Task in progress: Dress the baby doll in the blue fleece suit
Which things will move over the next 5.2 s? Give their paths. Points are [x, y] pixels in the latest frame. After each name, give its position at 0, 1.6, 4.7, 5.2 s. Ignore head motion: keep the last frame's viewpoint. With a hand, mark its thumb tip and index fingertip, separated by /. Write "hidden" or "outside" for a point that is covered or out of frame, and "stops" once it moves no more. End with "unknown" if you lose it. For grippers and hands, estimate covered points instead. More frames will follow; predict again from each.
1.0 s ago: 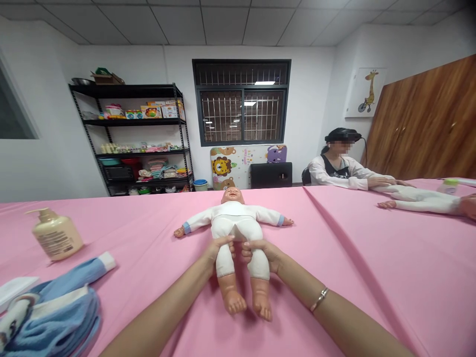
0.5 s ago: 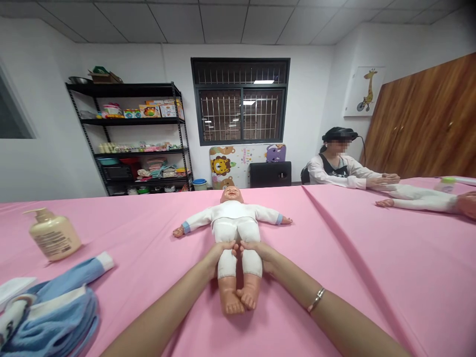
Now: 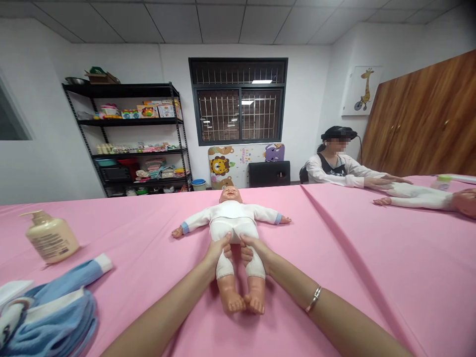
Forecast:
left hand: [231, 233]/[231, 245] [222, 229]/[223, 233] unknown
right hand: [240, 234]/[242, 250] [255, 227]/[245, 235] unknown

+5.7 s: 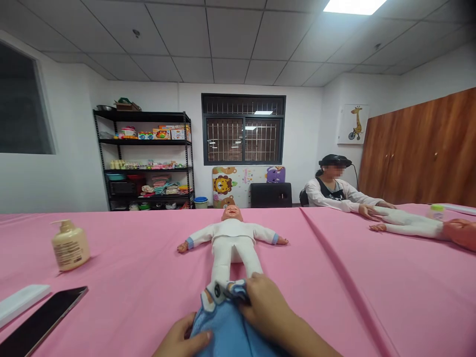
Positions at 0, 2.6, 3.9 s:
blue fleece overalls: [227, 325] [234, 289] [227, 275]
left hand: [215, 328]/[218, 321] [221, 245]/[223, 244] [229, 245]/[228, 249]
right hand: [246, 300]/[244, 299] [236, 261]/[231, 251] unknown

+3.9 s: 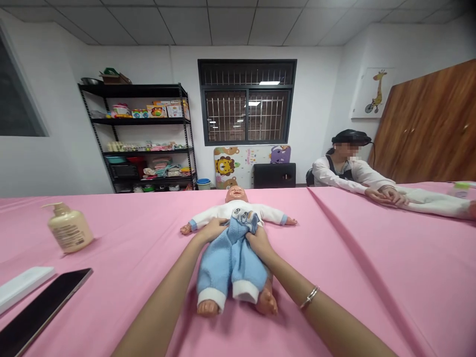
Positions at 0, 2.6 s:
left hand: [233, 227]/[232, 230] [240, 222]/[240, 219]

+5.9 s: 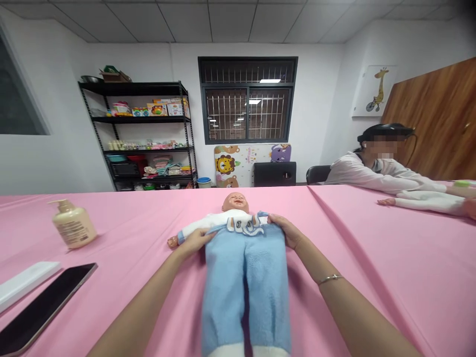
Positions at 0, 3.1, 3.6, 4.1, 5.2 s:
blue fleece overalls: [245, 273] [248, 285] [256, 278] [255, 277] [250, 276]
left hand: [218, 233]/[221, 235] [199, 215]/[200, 218] [178, 224]/[173, 218] [220, 253]/[223, 246] [269, 224]/[273, 213]
right hand: [267, 217]/[259, 219] [212, 205]/[217, 202] [242, 199]/[247, 202] [270, 236]/[267, 236] [278, 224]/[271, 230]

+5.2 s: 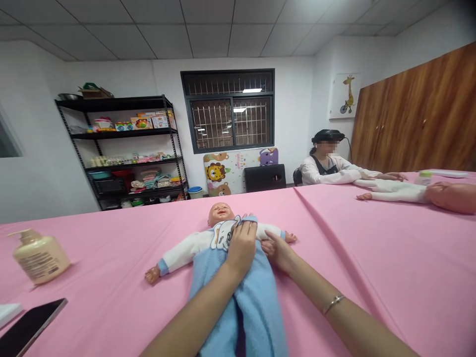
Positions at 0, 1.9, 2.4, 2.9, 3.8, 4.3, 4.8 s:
left hand: [252, 234]/[257, 222] [255, 241]/[253, 225] [216, 231]/[214, 231] [202, 243]/[208, 245] [211, 252]/[214, 253] [205, 246]/[203, 253] [200, 243]/[196, 257]

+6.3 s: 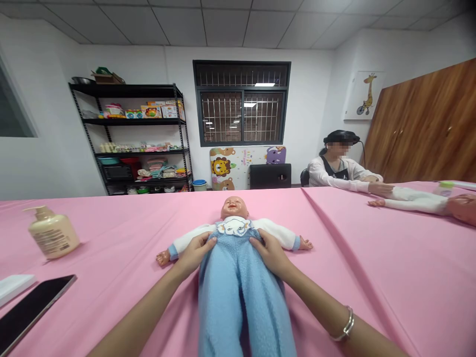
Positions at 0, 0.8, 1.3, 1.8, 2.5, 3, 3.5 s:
baby doll in white top with blue cuffs: [235, 245] [236, 248] [236, 246] [236, 235] stops
left hand: [219, 237]/[223, 238] [213, 257]/[208, 256] [212, 263]/[220, 256] [204, 244]/[208, 243] [212, 236]/[210, 235] [202, 245]/[206, 240] [202, 246]/[208, 239]
right hand: [250, 237]/[254, 244] [260, 244]/[274, 253] [266, 258]/[263, 258] [262, 234]/[266, 237] [266, 232]/[267, 228] [254, 237]/[256, 237] outside

